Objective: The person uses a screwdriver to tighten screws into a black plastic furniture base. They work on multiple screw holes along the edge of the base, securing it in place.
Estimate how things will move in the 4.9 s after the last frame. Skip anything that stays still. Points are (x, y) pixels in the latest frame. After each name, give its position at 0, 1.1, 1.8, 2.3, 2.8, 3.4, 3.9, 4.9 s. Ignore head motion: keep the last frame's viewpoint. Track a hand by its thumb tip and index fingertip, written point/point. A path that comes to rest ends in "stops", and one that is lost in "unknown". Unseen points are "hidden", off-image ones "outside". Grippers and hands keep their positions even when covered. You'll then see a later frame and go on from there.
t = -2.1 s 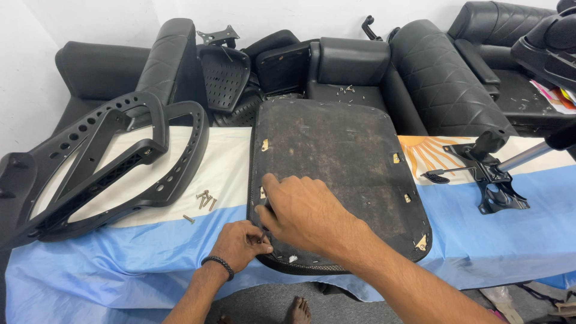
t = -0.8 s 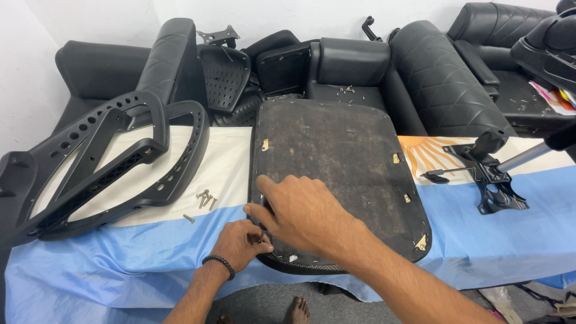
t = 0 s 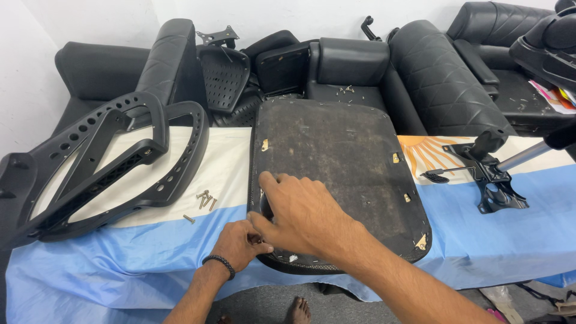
right hand: (259, 216)/(275, 199) (266, 218)/(271, 202) (254, 229)/(273, 202) (252, 212)/(272, 203) (253, 213)/(273, 204) (258, 217)/(277, 206) (261, 216)/(275, 199) (269, 214)/(277, 200)

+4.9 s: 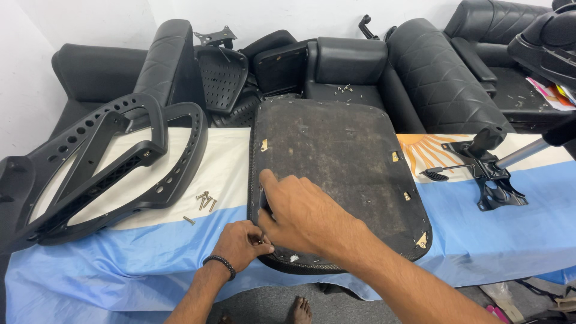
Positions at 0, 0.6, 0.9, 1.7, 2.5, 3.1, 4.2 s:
right hand: (269, 215)/(277, 201) (253, 210)/(273, 201) (262, 216)/(272, 196) (261, 212)/(273, 201) (264, 217)/(264, 198) (262, 218)/(269, 192) (260, 210)/(273, 197)

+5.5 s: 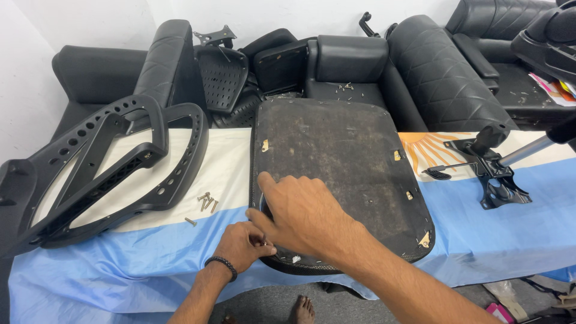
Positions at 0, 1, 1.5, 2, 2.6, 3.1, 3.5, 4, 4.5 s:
right hand: (257, 217)/(279, 204) (259, 211)/(275, 198) (267, 206)/(283, 202) (257, 217)/(275, 196) (252, 216)/(277, 207) (258, 220)/(276, 202) (256, 221)/(276, 199) (256, 206)/(275, 199) (256, 208)/(273, 201)

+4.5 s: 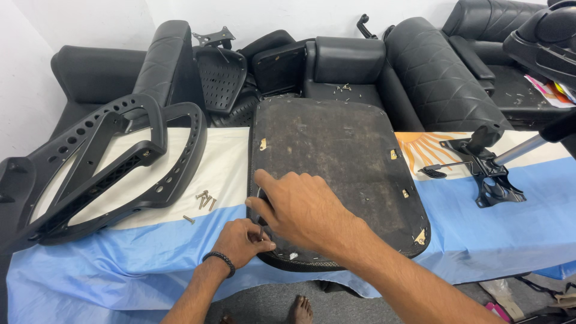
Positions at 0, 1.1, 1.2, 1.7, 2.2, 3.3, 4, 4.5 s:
black-handled screwdriver: (263, 205) (267, 207) (268, 207) (269, 209) (270, 210) (270, 213) (267, 210) (272, 214)
right hand: (256, 207)/(272, 200) (257, 211)/(274, 190) (256, 209)/(277, 197) (260, 207)/(273, 194) (264, 207)/(280, 199) (271, 222)/(280, 203) (264, 224)/(281, 210) (275, 225)/(276, 214)

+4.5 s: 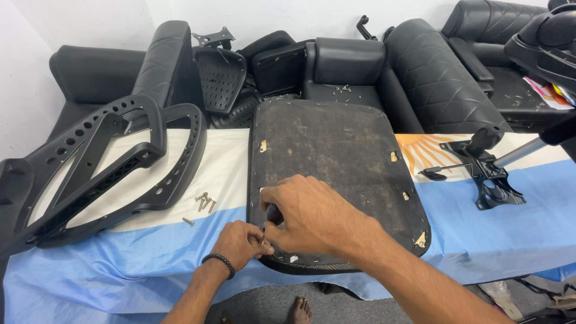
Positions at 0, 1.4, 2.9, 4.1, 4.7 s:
right hand: (275, 226)/(276, 216) (283, 232)/(280, 225) (278, 222)/(282, 210) (266, 220)/(287, 219) (282, 222)/(277, 215)

